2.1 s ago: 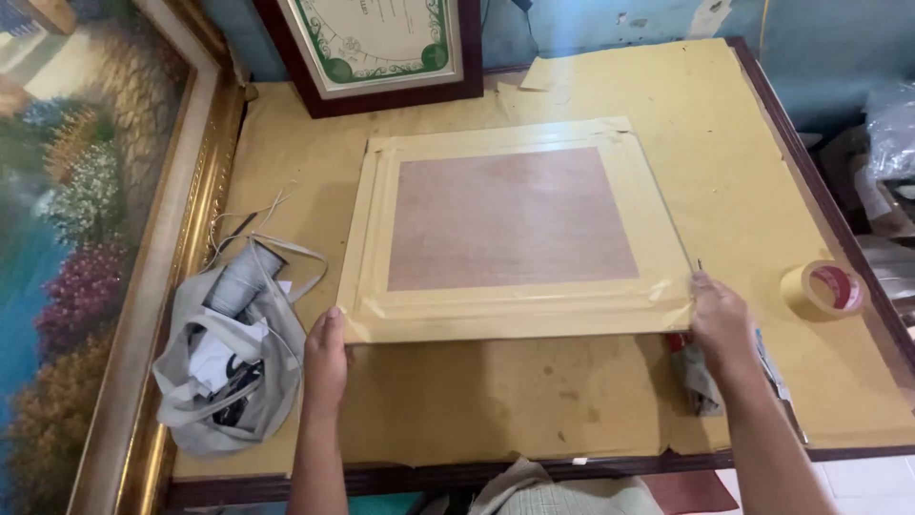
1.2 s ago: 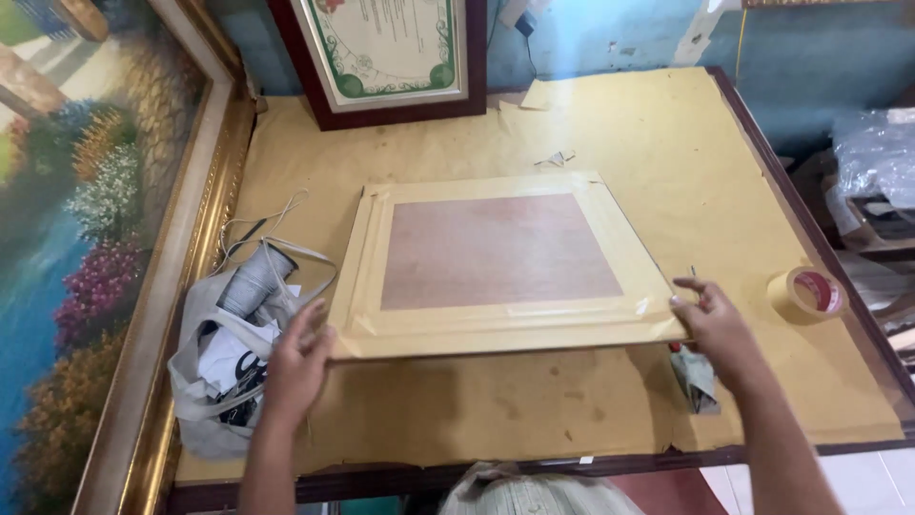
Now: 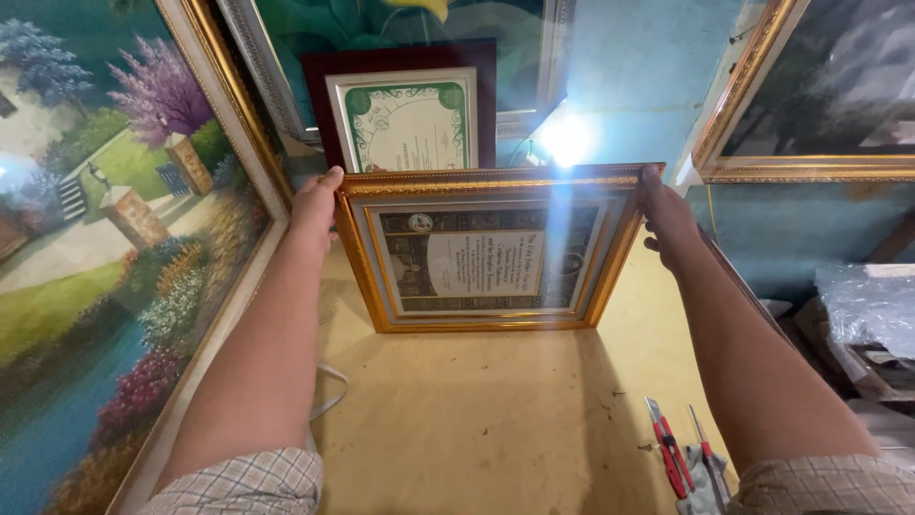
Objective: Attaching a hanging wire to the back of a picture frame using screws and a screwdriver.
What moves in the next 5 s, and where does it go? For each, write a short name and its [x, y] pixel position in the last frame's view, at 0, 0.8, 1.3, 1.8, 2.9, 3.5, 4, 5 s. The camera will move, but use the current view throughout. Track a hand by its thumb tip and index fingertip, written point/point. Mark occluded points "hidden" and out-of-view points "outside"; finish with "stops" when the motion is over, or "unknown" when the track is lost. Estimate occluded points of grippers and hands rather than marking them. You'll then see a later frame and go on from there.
gold picture frame with taped backing: [486, 255] [500, 184] [540, 308] [502, 365] [491, 372] stops
left hand: [339, 169]/[330, 180] [352, 195]/[365, 216] [416, 293]/[421, 291] [410, 368]/[400, 363] [447, 454]/[422, 416] [447, 454]/[427, 415] outside/[594, 483] [601, 512]/[608, 473]
right hand: [652, 165]/[640, 200] [578, 152]/[584, 129] [532, 342]/[520, 341] [468, 474]/[448, 457] [570, 470]/[592, 437] outside/[612, 486] [634, 514]/[622, 483] [623, 511]/[615, 480]

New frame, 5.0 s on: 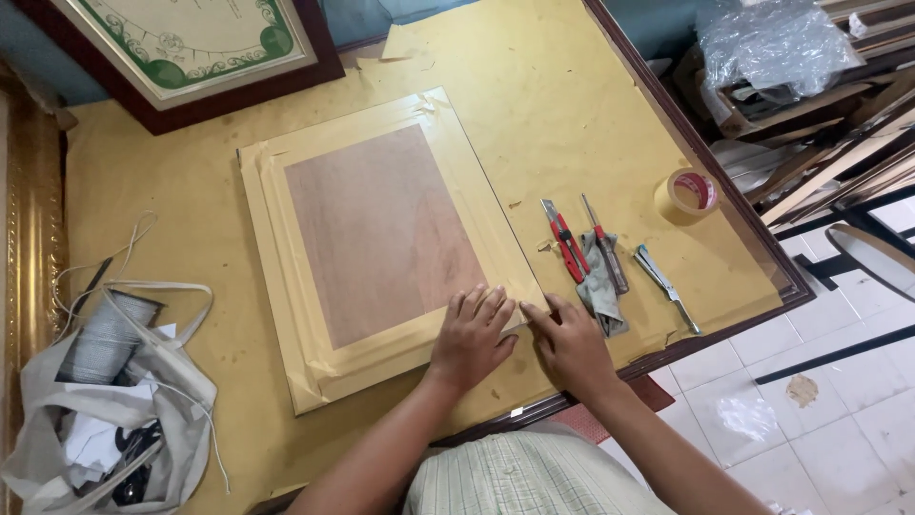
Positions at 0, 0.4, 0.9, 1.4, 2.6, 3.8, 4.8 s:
grey cloth rag: [599, 289] [593, 274] [552, 283] [557, 279] [549, 300] [549, 300] [564, 301]
left hand: [516, 335]/[516, 301] [515, 336]/[522, 302] [512, 335]/[511, 306] [510, 334]/[510, 300] [713, 263]/[713, 287] [830, 206]/[799, 192] [538, 262]/[562, 271]
right hand: [534, 328]/[523, 305] [589, 320]/[591, 275] [531, 319]/[523, 305] [550, 288]/[554, 286] [731, 256]/[717, 247] [896, 207]/[876, 204] [590, 349]/[560, 296]

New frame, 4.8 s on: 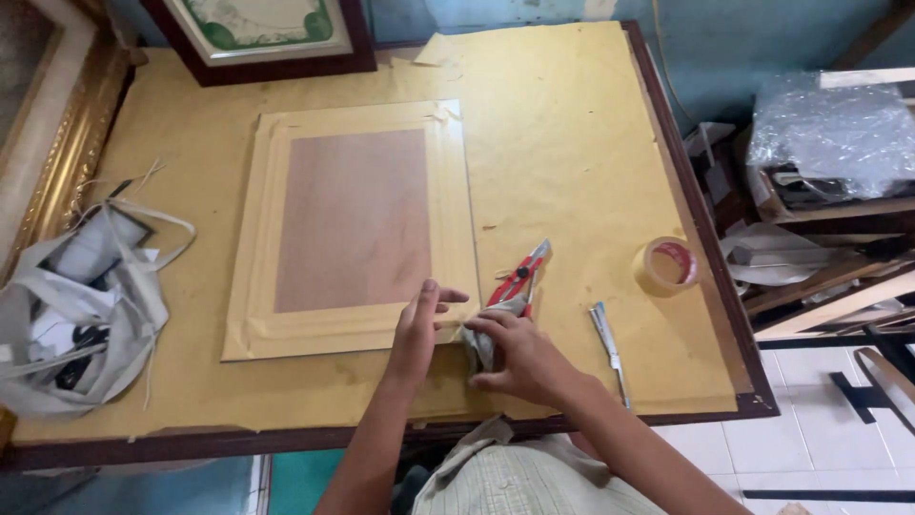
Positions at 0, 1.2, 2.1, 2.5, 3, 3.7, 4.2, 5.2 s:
grey cloth rag: [489, 332] [572, 265] [567, 268] [567, 268] [567, 268] hidden hidden hidden
left hand: [430, 280]/[465, 298] [425, 361]/[417, 317] [452, 337]/[447, 302] [366, 313]/[365, 326] [74, 354]/[78, 357] [36, 402]/[0, 377] [44, 386]/[39, 388] [19, 386]/[25, 380]
right hand: [474, 384]/[465, 322] [544, 287]/[561, 271] [502, 282]/[507, 257] [426, 269]/[423, 248] [252, 328]/[248, 320] [55, 376]/[60, 367] [55, 378]/[74, 365] [54, 358]/[80, 355]

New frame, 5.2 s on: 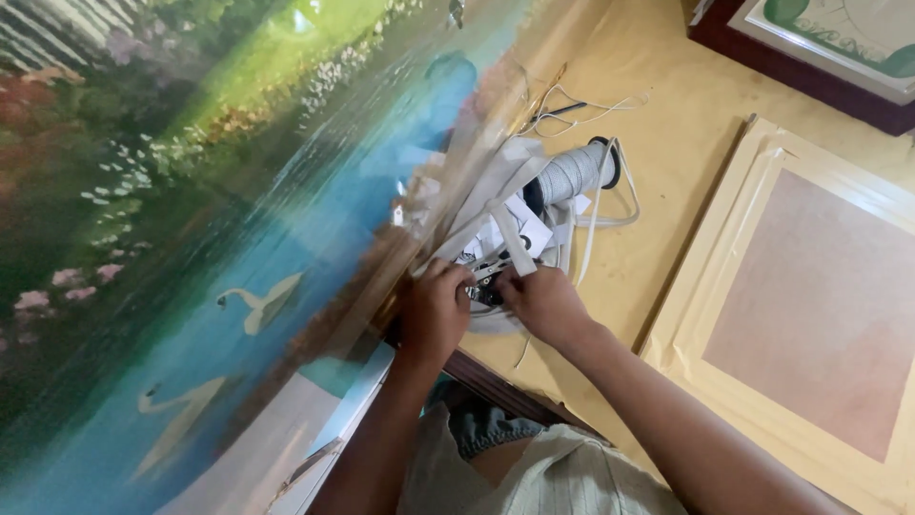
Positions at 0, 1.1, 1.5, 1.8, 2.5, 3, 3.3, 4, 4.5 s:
left hand: [462, 289]/[472, 288] [494, 308]/[502, 296] [485, 291]/[489, 278] [494, 284]/[505, 272] [490, 279]/[493, 269] [491, 274]/[500, 268] [493, 270]/[501, 265] [496, 268]/[495, 274] [492, 266]/[493, 274]
right hand: [499, 281]/[502, 283] [530, 275]/[533, 262] [513, 280]/[531, 289] [523, 281]/[530, 279] [505, 286]/[517, 287] [531, 281]/[550, 280] [548, 283]/[562, 278] [559, 288]/[568, 284] [593, 266]/[582, 283]

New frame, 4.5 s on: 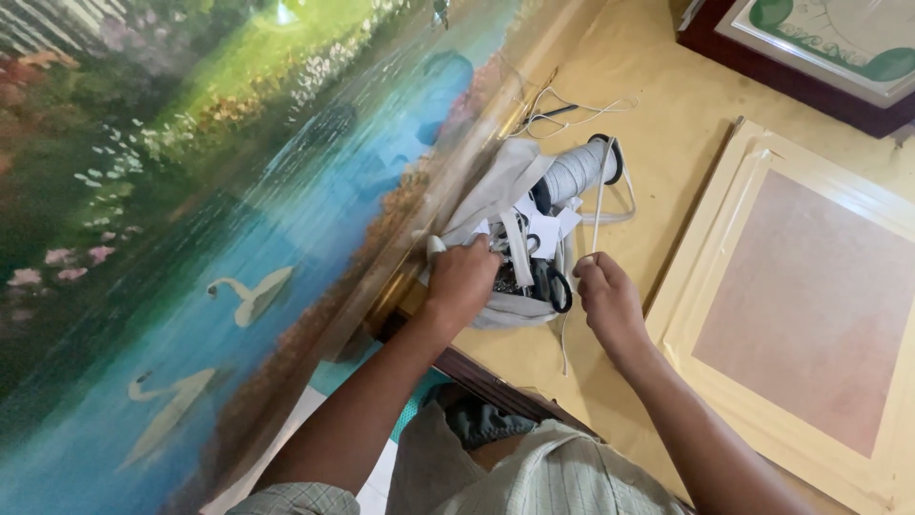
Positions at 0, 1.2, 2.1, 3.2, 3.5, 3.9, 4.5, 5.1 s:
small metal ring hanger: hidden hidden hidden [765, 383] [892, 446] outside outside outside
small metal ring hanger: hidden hidden hidden [731, 377] [826, 428] hidden hidden hidden
left hand: [486, 264]/[488, 272] [488, 274]/[488, 271] [503, 275]/[493, 272] [735, 314]/[806, 332] [810, 345]/[911, 384] [812, 438]/[817, 465] [782, 463]/[783, 492] [810, 452]/[812, 475]
right hand: [585, 262]/[574, 280] [541, 265]/[548, 282] [549, 262]/[545, 288] [892, 379]/[852, 337] [863, 453]/[885, 428] outside outside outside

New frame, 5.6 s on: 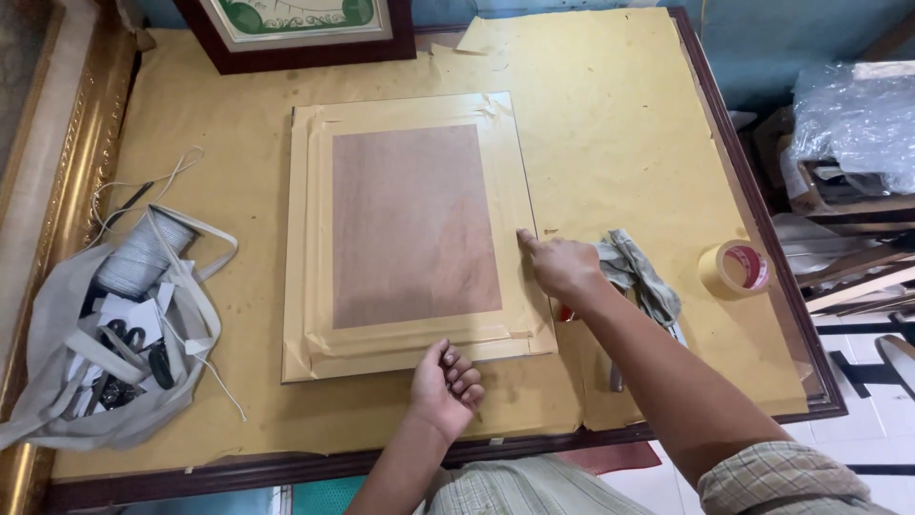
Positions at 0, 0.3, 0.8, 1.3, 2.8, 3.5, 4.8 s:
screwdriver with red and clear handle: [615, 375] [615, 375] [615, 375] [615, 375] [615, 375] [615, 375] [644, 323]
small metal ring hanger: [522, 235] [532, 288] [529, 250] stops
left hand: [450, 340]/[444, 363] [446, 341]/[440, 362] [426, 351]/[421, 373] [416, 350]/[411, 370] [402, 352]/[398, 374] [422, 283]/[487, 293] [586, 327]/[580, 324]
right hand: [557, 256]/[521, 230] [577, 307]/[532, 284] [527, 250]/[543, 222] [524, 247]/[533, 253] [532, 244]/[534, 246] [467, 342]/[457, 331] [653, 332]/[651, 320]

